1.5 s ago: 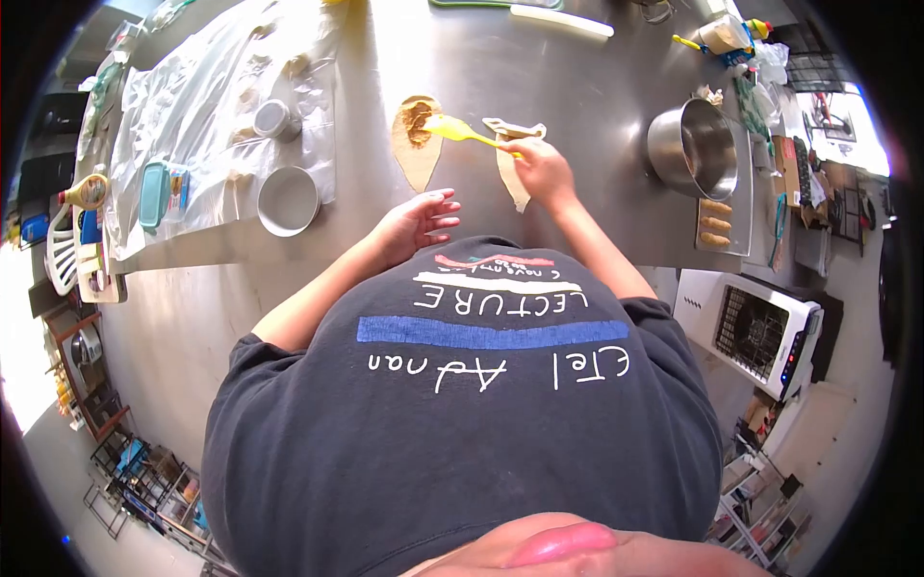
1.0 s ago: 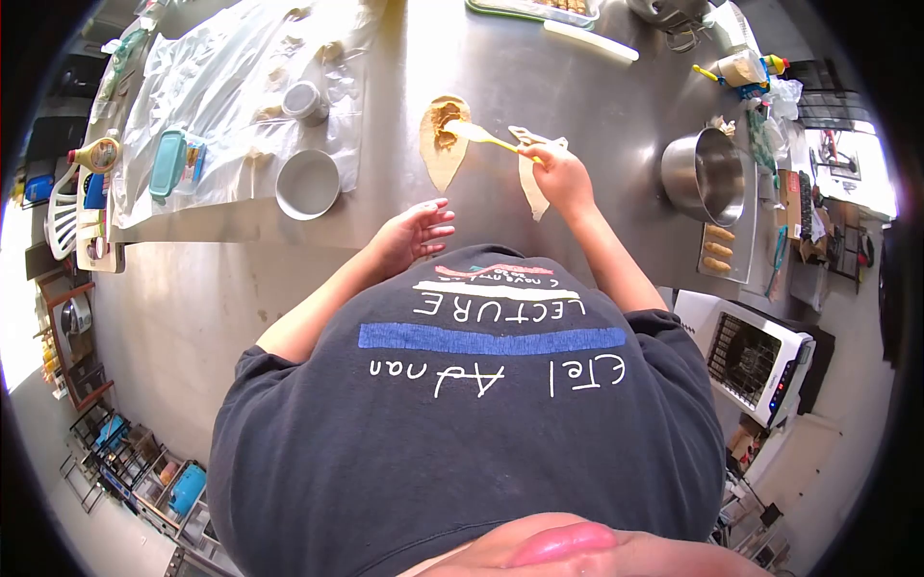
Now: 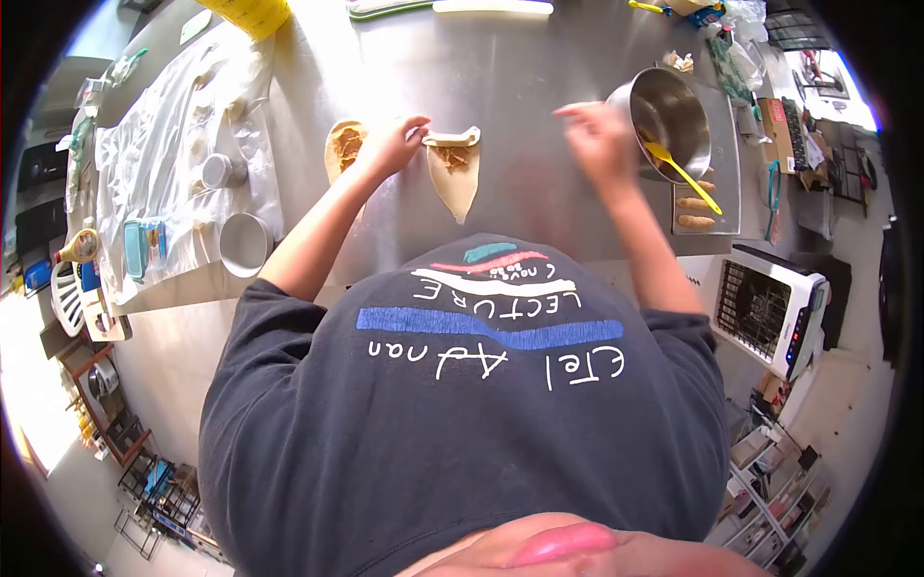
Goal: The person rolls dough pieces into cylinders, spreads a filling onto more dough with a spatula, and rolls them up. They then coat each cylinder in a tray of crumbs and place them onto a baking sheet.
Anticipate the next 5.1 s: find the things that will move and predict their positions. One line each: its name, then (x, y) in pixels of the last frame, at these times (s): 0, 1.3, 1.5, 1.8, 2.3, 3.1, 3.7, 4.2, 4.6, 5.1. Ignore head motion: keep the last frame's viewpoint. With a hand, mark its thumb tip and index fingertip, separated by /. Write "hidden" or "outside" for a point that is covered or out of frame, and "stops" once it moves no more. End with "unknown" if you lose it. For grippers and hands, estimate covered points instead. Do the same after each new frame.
dough piece with filling: (453, 167) (454, 175) (455, 175) (455, 177) (454, 179) (456, 183) (457, 189) (458, 194) (455, 200) (456, 206)
left hand: (427, 132)/(422, 125) (423, 155)/(428, 151) (421, 165)/(429, 159) (425, 183)/(433, 164) (432, 158)/(442, 151) (427, 178)/(431, 171) (437, 179)/(444, 166) (441, 192)/(447, 172) (447, 202)/(451, 188) (440, 208)/(444, 195)
right hand: (581, 128)/(568, 112) (477, 150)/(478, 148) (480, 158)/(480, 156) (482, 165)/(477, 161) (471, 150)/(463, 144) (483, 174)/(473, 168) (474, 175)/(465, 164) (479, 190)/(467, 175) (476, 196)/(468, 190) (480, 206)/(472, 200)

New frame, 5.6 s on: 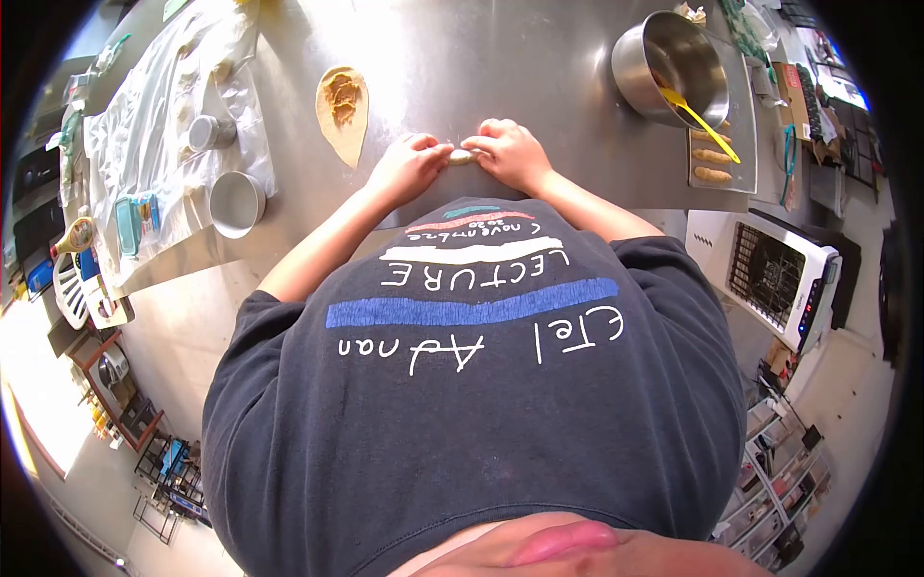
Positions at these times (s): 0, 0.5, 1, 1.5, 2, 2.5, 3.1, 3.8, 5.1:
dough piece with filling: (461, 156) (467, 166) (470, 173) (460, 170) (526, 149) (686, 206) (710, 223) (691, 160) outside
left hand: (437, 162)/(448, 146) (456, 182)/(462, 161) (458, 186)/(460, 170) (459, 159)/(477, 144) (533, 128)/(550, 129) (691, 182)/(694, 192) (718, 205)/(714, 205) (695, 155)/(691, 117) outside
right hand: (483, 157)/(470, 144) (485, 175)/(477, 165) (489, 173)/(483, 168) (485, 146)/(450, 103) (597, 93)/(581, 42) (729, 174)/(739, 172) (752, 184)/(766, 175) (701, 222)/(748, 190) (541, 99)/(577, 55)

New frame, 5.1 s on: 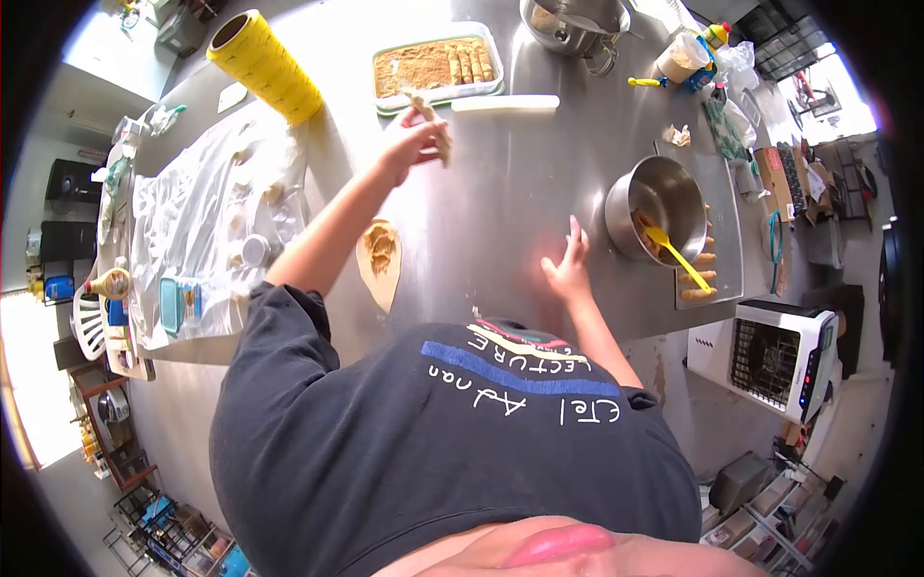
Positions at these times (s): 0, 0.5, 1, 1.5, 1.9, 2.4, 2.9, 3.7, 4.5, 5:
dough piece with filling: (432, 124) (412, 63) (383, 85) (394, 84) (406, 82) (424, 71) (437, 70) (401, 77) (407, 64) (449, 117)
plastic tray of crumbs: (436, 68) (436, 68) (436, 68) (436, 68) (436, 68) (436, 68) (436, 68) (436, 68) (438, 65) (482, 117)
white rolling pin: (505, 104) (505, 104) (505, 104) (505, 104) (505, 104) (505, 104) (505, 104) (505, 104) (505, 104) (543, 172)
left hand: (444, 126)/(433, 108) (419, 57)/(411, 56) (401, 69)/(387, 78) (401, 74)/(392, 78) (405, 64)/(399, 69) (411, 58)/(413, 62) (438, 59)/(438, 46) (409, 72)/(410, 62) (451, 88)/(448, 87) (497, 156)/(496, 153)
right hand: (543, 262)/(573, 221) (556, 260)/(566, 234) stops

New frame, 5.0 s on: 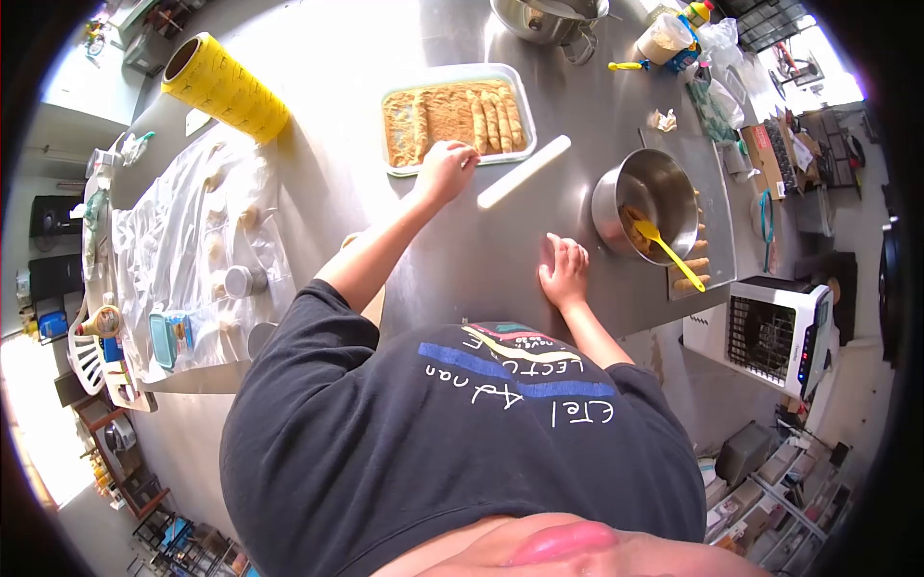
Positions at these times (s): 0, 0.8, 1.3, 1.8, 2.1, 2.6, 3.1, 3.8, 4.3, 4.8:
dough piece with filling: (420, 125) (417, 156) (433, 156) (449, 153) (460, 156) (457, 161) (457, 162) (478, 165) (480, 161) (464, 162)
plastic tray of crumbs: (456, 120) (473, 153) stops
white rolling pin: (524, 172) (580, 220) stops
left hand: (475, 162)/(474, 159) (401, 147)/(406, 134) (433, 142)/(423, 126) (451, 159)/(435, 142) (464, 169)/(440, 142) (442, 185)/(433, 159) (436, 187)/(432, 181) (459, 180)/(460, 163) (471, 186)/(455, 158) (449, 160)/(442, 147)

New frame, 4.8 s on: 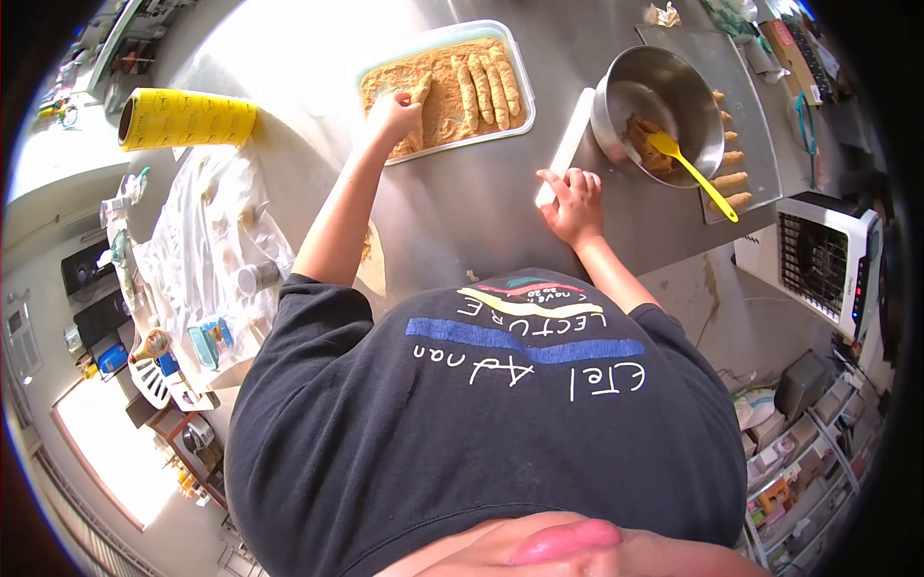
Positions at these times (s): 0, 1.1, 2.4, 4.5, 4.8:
dough piece with filling: (417, 110) (421, 105) (452, 97) stops
left hand: (414, 108)/(406, 96) (421, 105)/(413, 89) (403, 74)/(410, 82) (241, 126)/(302, 84) (298, 201)/(292, 178)
right hand: (544, 202)/(542, 175) (544, 202)/(543, 175) (469, 140)/(469, 107) (381, 93)/(380, 71) (359, 194)/(353, 177)

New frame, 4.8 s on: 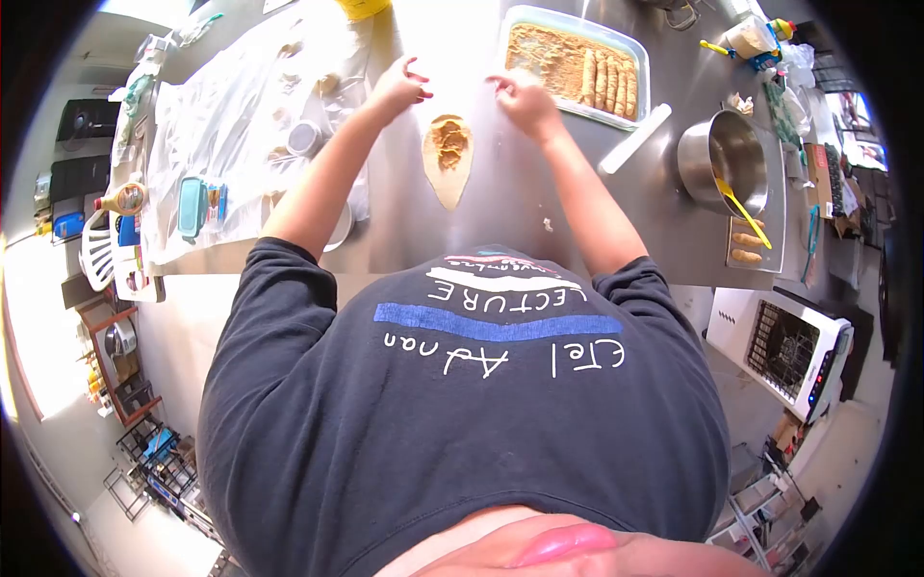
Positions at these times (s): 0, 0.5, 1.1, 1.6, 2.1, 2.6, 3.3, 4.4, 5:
left hand: (424, 79)/(423, 60) (442, 118)/(443, 116) (435, 119)/(446, 112) (417, 131)/(425, 127) (413, 158)/(425, 142) (407, 134)/(419, 123) (423, 139)/(431, 135) (406, 173)/(417, 154) (428, 151)/(435, 141)
right hand: (497, 100)/(492, 86) (463, 115)/(458, 113) (464, 114)/(457, 112) (473, 129)/(475, 128) (478, 141)/(474, 144) (494, 135)/(476, 135) (471, 134)/(466, 133) (483, 154)/(472, 138) (465, 146)/(457, 142)

